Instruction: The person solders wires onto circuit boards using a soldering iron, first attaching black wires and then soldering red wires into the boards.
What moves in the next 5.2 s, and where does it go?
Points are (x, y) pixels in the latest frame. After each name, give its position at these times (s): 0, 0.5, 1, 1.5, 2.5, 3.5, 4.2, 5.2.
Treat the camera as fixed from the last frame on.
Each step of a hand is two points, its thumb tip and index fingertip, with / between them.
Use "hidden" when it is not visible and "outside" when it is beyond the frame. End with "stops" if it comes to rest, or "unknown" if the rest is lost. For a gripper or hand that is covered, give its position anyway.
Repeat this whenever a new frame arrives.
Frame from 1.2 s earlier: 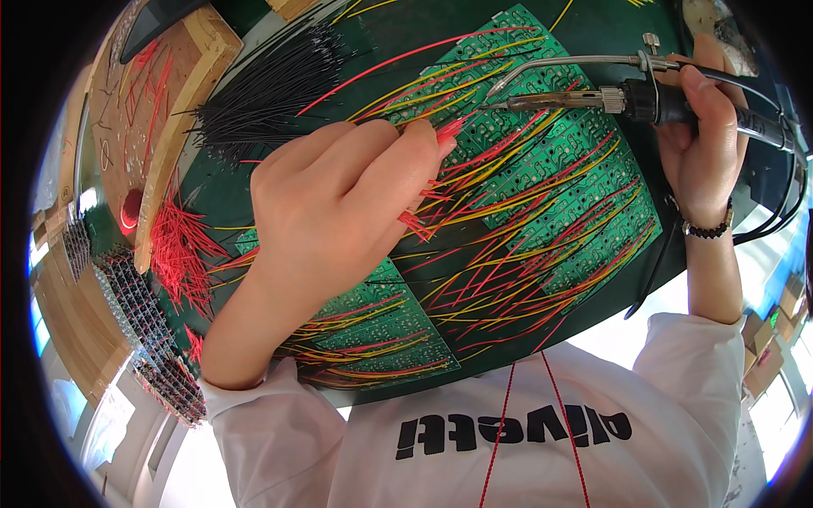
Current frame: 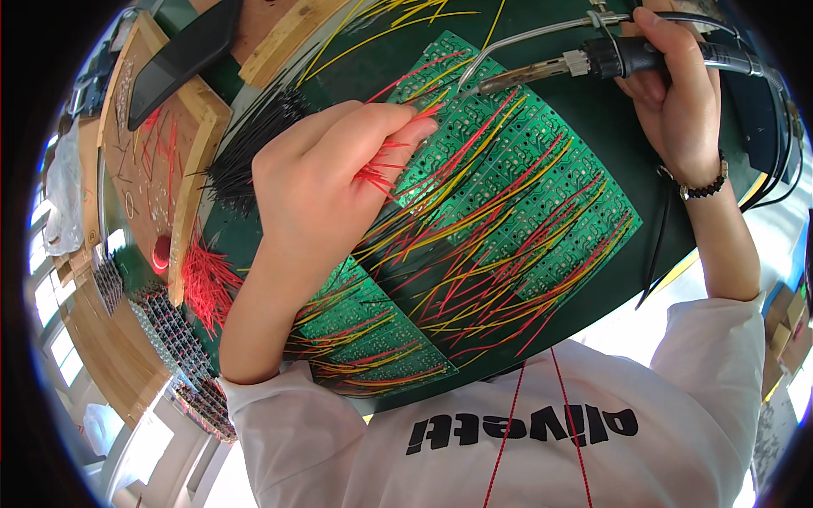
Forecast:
bunch of short red wires: (391, 155) (418, 156) (421, 156) (421, 158) (280, 167) (414, 121) (420, 121) (424, 121)
left hand: (429, 130)/(406, 123) (415, 142)/(422, 107) (414, 141)/(423, 110) (417, 143)/(425, 112) (307, 124)/(321, 85) (446, 102)/(437, 85) (451, 99)/(433, 92) (446, 101)/(443, 87)
right hand: (651, 20)/(643, 37) (655, 23)/(645, 41) (652, 26)/(639, 34) (651, 21)/(632, 26) (661, 7)/(658, 14) (665, 12)/(658, 16) (665, 11)/(657, 14) (690, 26)/(673, 15)

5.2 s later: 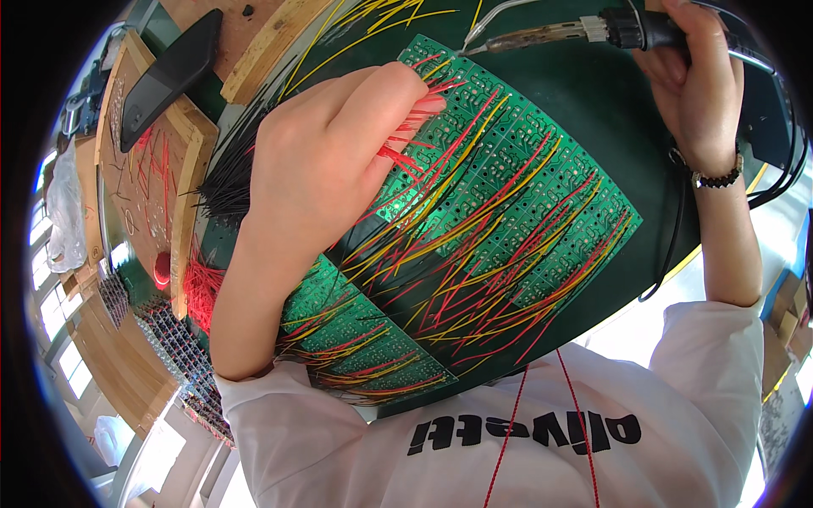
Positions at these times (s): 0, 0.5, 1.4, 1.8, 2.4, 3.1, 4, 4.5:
bunch of short red wires: (404, 131) (407, 128) (404, 130) (397, 125) (353, 283) (434, 251) (442, 262) (439, 263)
left hand: (425, 108)/(420, 94) (428, 108)/(423, 94) (423, 106)/(418, 92) (415, 107)/(409, 92) (355, 272)/(356, 243) (404, 228)/(411, 229) (415, 247)/(425, 215) (412, 239)/(424, 215)
right hand: (679, 9)/outside outside outside outside outside/(658, 11) (715, 47)/(670, 3) (697, 67)/(657, 16) (698, 66)/(659, 15)

